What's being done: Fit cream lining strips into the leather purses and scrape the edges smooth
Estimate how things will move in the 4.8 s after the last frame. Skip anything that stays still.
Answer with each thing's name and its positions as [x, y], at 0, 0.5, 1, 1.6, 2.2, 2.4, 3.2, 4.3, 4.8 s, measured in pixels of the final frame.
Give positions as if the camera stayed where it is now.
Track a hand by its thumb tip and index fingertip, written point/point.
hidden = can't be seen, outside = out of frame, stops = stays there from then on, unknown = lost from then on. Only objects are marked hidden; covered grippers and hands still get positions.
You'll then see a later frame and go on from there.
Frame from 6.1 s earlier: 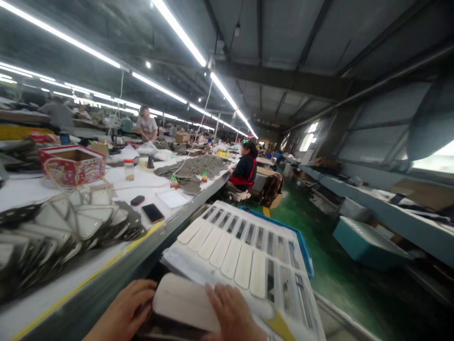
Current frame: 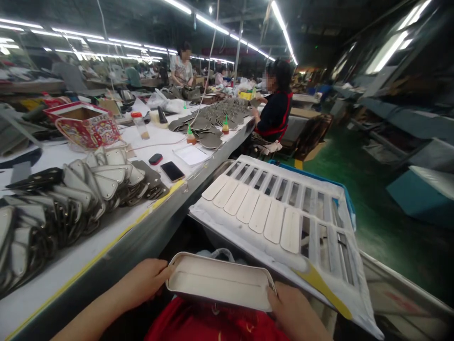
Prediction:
cream lining strip: [221, 281] [221, 280] [220, 281] [220, 281] [222, 283] [219, 283] [204, 284] [215, 284] [220, 291]
grey-brown leather purse: [221, 292] [220, 292] [220, 293] [220, 293] [222, 292] [219, 294] [205, 290] [215, 296] [220, 302]
left hand: [175, 264]/[165, 284] [175, 264]/[166, 280] [176, 256]/[168, 281] [176, 261]/[167, 277] [179, 273]/[163, 277] unknown
right hand: [268, 283]/[270, 302] [268, 282]/[271, 303] [271, 287]/[270, 304] [271, 287]/[271, 305] [270, 282]/[271, 305] [272, 287]/[275, 306] [271, 289]/[272, 298] [264, 291]/[271, 302] [261, 276]/[262, 277]

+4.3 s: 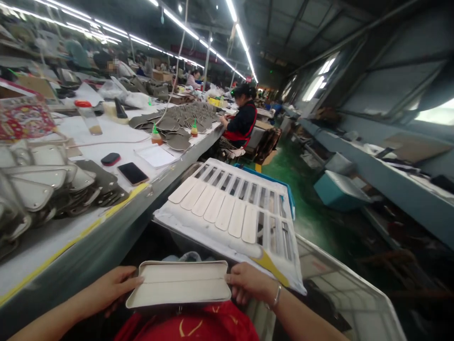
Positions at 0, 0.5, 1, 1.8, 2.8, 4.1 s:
cream lining strip: [181, 283] [186, 288] [186, 291] [186, 288] [181, 285] [175, 286]
grey-brown leather purse: [181, 295] [186, 299] [186, 302] [186, 293] [181, 290] [175, 289]
right hand: [226, 279]/[231, 287] [223, 266]/[224, 268] [224, 272]/[227, 275] [206, 268]/[196, 267] [166, 266]/[162, 271] [223, 302]/[226, 309]

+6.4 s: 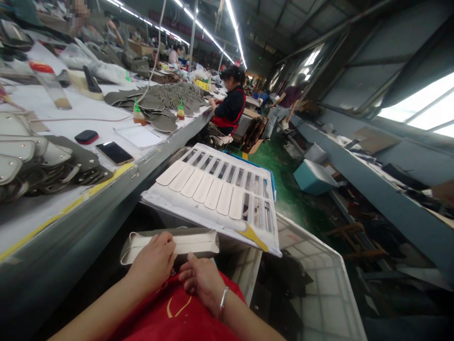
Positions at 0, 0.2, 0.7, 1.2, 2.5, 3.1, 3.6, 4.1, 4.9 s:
cream lining strip: [172, 245] [174, 243] [177, 243] [179, 241] [173, 244] [174, 250] [173, 254] [176, 256] [186, 253]
grey-brown leather purse: [174, 249] [174, 247] [177, 248] [179, 246] [172, 254] [176, 253] [174, 257] [176, 261] [182, 251]
yellow scraper: [252, 236] [252, 236] [252, 236] [252, 236] [252, 236] [252, 236] [243, 241] [236, 241] [220, 265]
left hand: [174, 249]/[173, 254] [173, 249]/[172, 255] [142, 254]/[135, 262] [136, 253]/[133, 256] unknown
right hand: [191, 251]/[181, 269] [183, 253]/[171, 269] [173, 251]/[158, 270] [151, 253]/[131, 278] unknown

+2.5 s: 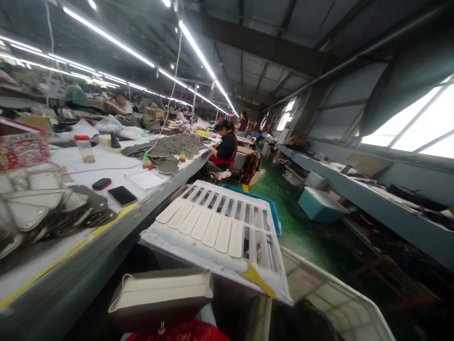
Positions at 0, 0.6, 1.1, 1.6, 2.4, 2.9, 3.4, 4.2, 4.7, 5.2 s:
cream lining strip: [165, 289] [165, 297] [165, 304] [167, 303] [177, 299] [170, 324] [165, 324] [162, 312] [168, 301] [158, 297]
grey-brown leather purse: [163, 301] [167, 301] [166, 308] [166, 310] [173, 296] [166, 319] [160, 320] [159, 309] [168, 307] [158, 303]
yellow scraper: [257, 278] [255, 275] [249, 284] [239, 281] [219, 310] [219, 315] [217, 326] [217, 322] [223, 332] outside

